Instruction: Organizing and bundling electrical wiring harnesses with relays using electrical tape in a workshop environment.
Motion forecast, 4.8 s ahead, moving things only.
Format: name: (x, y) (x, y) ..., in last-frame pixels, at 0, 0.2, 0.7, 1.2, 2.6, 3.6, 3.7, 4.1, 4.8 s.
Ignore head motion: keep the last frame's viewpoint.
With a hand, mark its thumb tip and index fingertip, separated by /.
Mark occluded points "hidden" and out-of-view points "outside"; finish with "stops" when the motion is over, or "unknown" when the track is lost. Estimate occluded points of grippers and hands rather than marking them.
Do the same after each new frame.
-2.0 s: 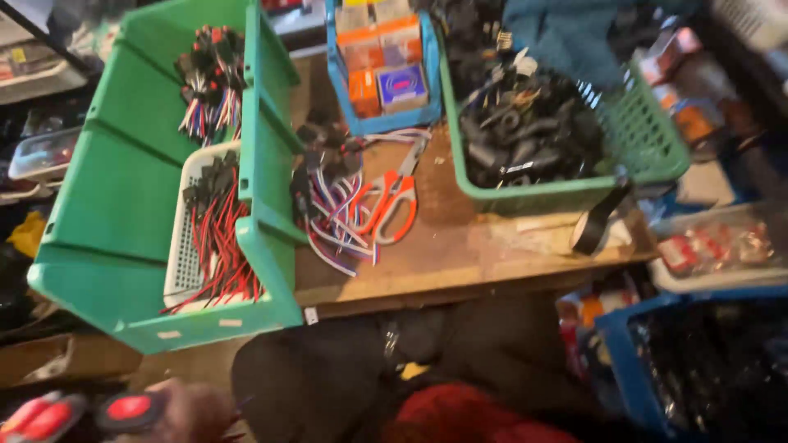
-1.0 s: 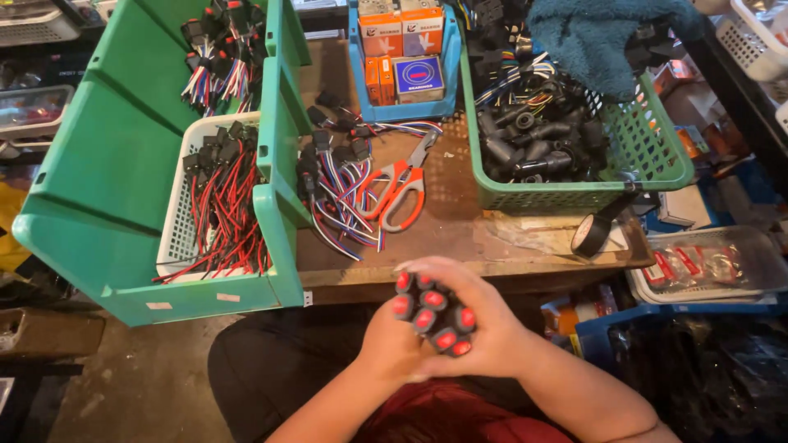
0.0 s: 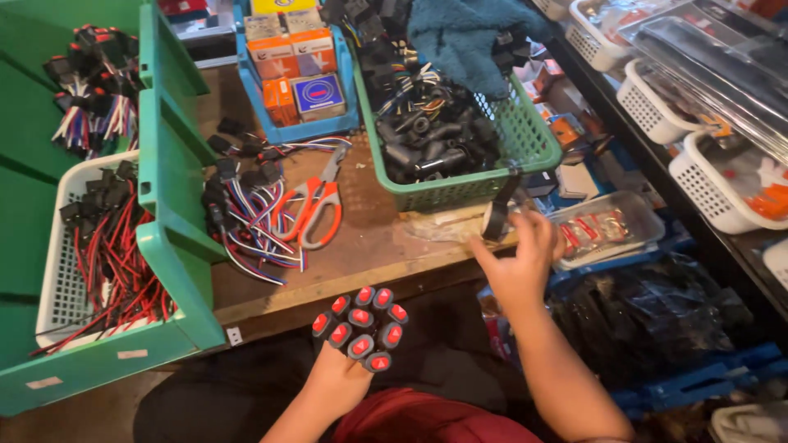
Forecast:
bundle of red-button switches with wires: (361, 327) (356, 329) (376, 317) (427, 320) (504, 342) (499, 336) (500, 333) (496, 330) (499, 326)
roll of black electrical tape: (495, 221) (521, 251) (534, 268) (531, 282) hidden (501, 283) (500, 279) stops
orange-handled scissors: (316, 201) (316, 201) (316, 201) (316, 201) (330, 192) (675, 233) (666, 246) (621, 235) (587, 236)
left hand: (387, 347)/(394, 321) (381, 345)/(387, 312) (401, 338)/(410, 306) (441, 320)/(451, 293) (493, 351)/(516, 319) (484, 341)/(504, 301) (488, 338)/(506, 298) (486, 336)/(503, 293) (491, 330)/(507, 284)
right hand: (475, 242)/(511, 222) (500, 246)/(513, 238) (534, 285)/(529, 273) (526, 304)/(527, 286) (322, 227)/(328, 202) (657, 256)/(635, 204) (656, 270)/(622, 217) (632, 284)/(578, 220) (593, 257)/(551, 233)

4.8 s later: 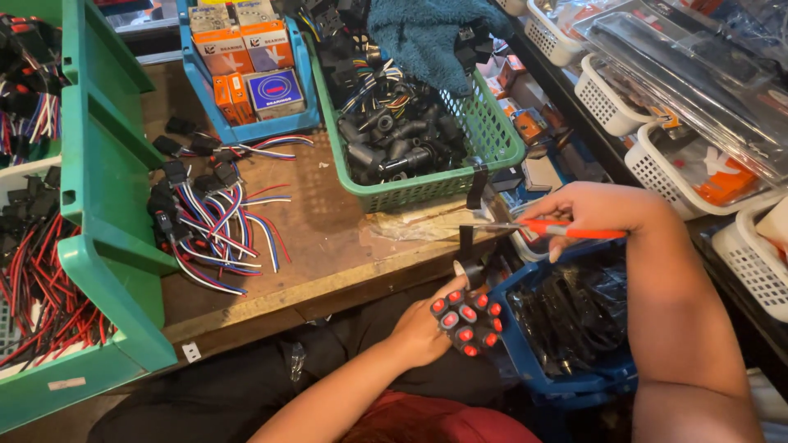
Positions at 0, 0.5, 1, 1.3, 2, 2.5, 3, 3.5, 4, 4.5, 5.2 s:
bundle of red-button switches with wires: (467, 320) (372, 337) (226, 419) (259, 428) (433, 325) (454, 306) (430, 279) (440, 278) (380, 294) (311, 292) (294, 299)
roll of black electrical tape: (469, 271) (429, 347) (301, 336) (327, 329) (441, 262) (451, 236) (444, 228) (451, 229) stops
orange-handled scissors: (548, 229) (426, 250) (308, 242) stops
cut strip of black tape: (477, 187) (477, 187) (477, 187) (477, 187) (477, 187) (477, 187) (476, 178) (483, 187) (495, 205) (333, 321) (361, 306)
left hand: (459, 325)/(473, 278) (409, 370)/(417, 348) (306, 353)/(314, 349) (328, 360)/(319, 364) (439, 325)/(440, 283) (439, 263)/(461, 259) (447, 294)/(445, 246) (442, 299)/(449, 249) (401, 304)/(404, 272) (338, 294)/(346, 307) (325, 301)/(328, 314)
right hand: (553, 249)/(514, 227) (440, 276)/(410, 231) (331, 265)/(325, 280) (347, 290)/(343, 325) (447, 169)/(453, 162) (441, 165)/(448, 146) (476, 197)/(481, 191) (534, 117)/(535, 123) (520, 169)/(516, 181) (369, 314)/(377, 309) (390, 294)/(402, 296)

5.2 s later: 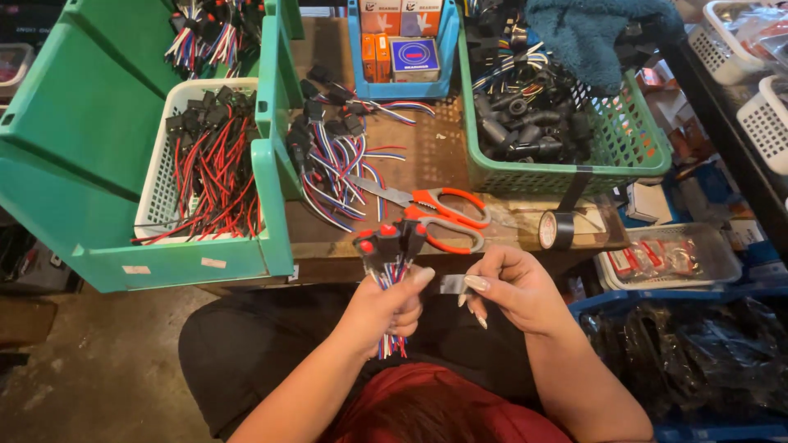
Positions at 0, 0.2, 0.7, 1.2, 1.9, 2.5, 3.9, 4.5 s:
bundle of red-button switches with wires: (389, 261) (371, 248) (356, 251) (382, 259) (381, 261) (373, 254) (457, 277) (462, 273)
cut strip of black tape: (451, 284) (436, 283) (427, 291) (417, 299) (419, 297) (438, 294) (520, 226) (529, 221)
left hand: (417, 270)/(416, 284) (415, 275)/(402, 276) (389, 284)/(386, 276) (408, 291)/(419, 269) (402, 291)/(408, 279) (404, 272)/(404, 292) (459, 322)/(461, 318) (456, 318)/(460, 315)
right hand: (480, 281)/(490, 286) (471, 281)/(486, 286) (464, 279)/(466, 289) (434, 310)/(412, 286) (433, 301)/(426, 288) (473, 296)/(476, 285) (442, 294)/(537, 213) (445, 289)/(537, 206)

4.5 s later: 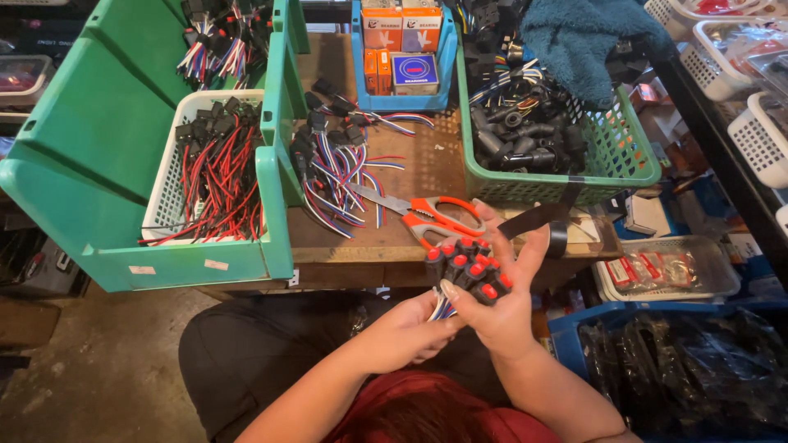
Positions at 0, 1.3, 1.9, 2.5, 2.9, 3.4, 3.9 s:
bundle of red-button switches with wires: (464, 274) (424, 252) (431, 257) (430, 257) (433, 253) (443, 267) (422, 256)
cut strip of black tape: (529, 221) (417, 298) (417, 292) (424, 294) (425, 289) (425, 303) (418, 289)
left hand: (458, 319)/(462, 316) (424, 299)/(426, 277) (441, 316)/(440, 283) (408, 279)/(429, 290) (412, 277)/(431, 272) (411, 290)/(432, 290) (394, 268)/(417, 281)
right hand: (447, 289)/(538, 209) (433, 297)/(432, 294) (429, 294)/(434, 284) (433, 301)/(432, 280) (444, 298)/(437, 281) (449, 306)/(446, 289) (450, 292)/(442, 273)

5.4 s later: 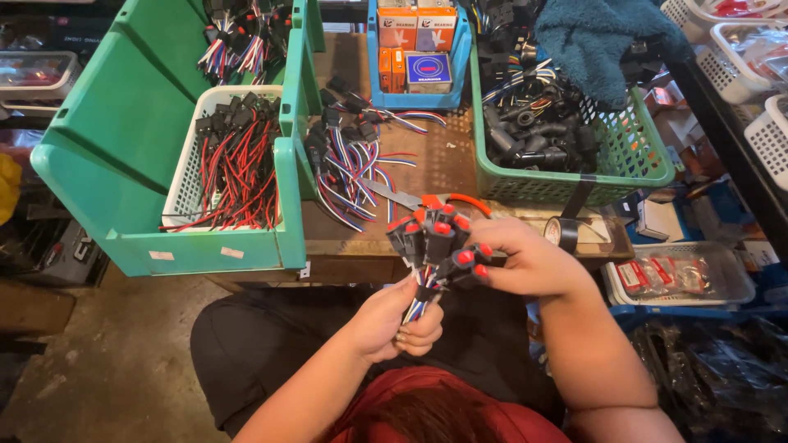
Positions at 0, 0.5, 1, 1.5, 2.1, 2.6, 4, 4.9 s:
bundle of red-button switches with wires: (433, 255) (434, 242) (425, 236) (434, 248) (400, 278) (376, 269) (405, 273) (399, 253)
cut strip of black tape: (426, 293) (424, 276) (426, 272) (425, 287) (422, 291) (420, 295) hidden (428, 290)
left hand: (412, 270)/(419, 303) (409, 266)/(420, 254) (449, 296)/(441, 277) (429, 301)/(442, 288) (439, 294)/(438, 277) (405, 313)/(422, 307) (447, 331)/(428, 329) (446, 323)/(407, 327)
right hand: (474, 274)/(472, 265) (472, 276)/(459, 256) (463, 277)/(463, 261) (459, 275)/(450, 257) (460, 284)/(457, 272) (442, 294)/(450, 282) (455, 281)/(426, 256) (455, 289)/(462, 276)

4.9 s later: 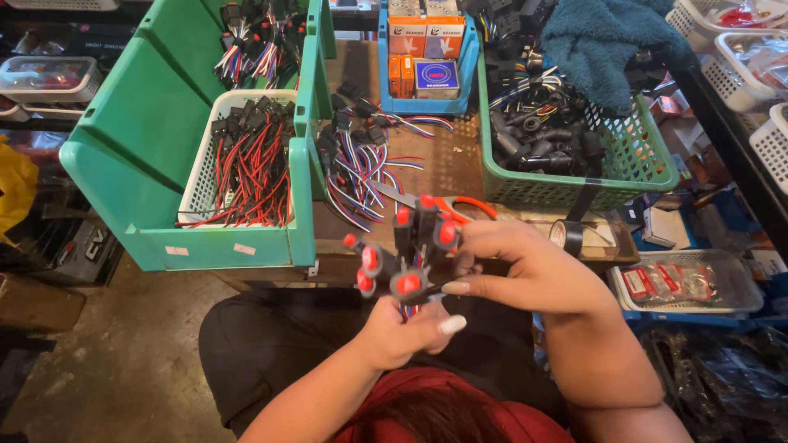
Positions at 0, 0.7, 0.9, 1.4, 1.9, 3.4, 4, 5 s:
bundle of red-button switches with wires: (405, 256) (426, 287) (413, 287) (408, 256) (429, 217) (449, 254) (423, 253) (445, 271)
cut strip of black tape: (433, 293) (426, 321) (424, 330) (431, 286) (435, 253) hidden hidden hidden
left hand: (451, 325)/(412, 329) (449, 378)/(413, 354) (431, 386)/(409, 360) (458, 318)/(454, 317) (440, 271)/(451, 259) (418, 277)/(440, 310) (414, 263)/(422, 302) (430, 282)/(415, 327)
right hand: (459, 291)/(467, 279) (455, 290)/(442, 278) (445, 288)/(429, 278) (470, 282)/(462, 264) (461, 262)/(469, 243) (460, 279)/(444, 256) (446, 280)/(439, 264) (444, 310)/(421, 256)

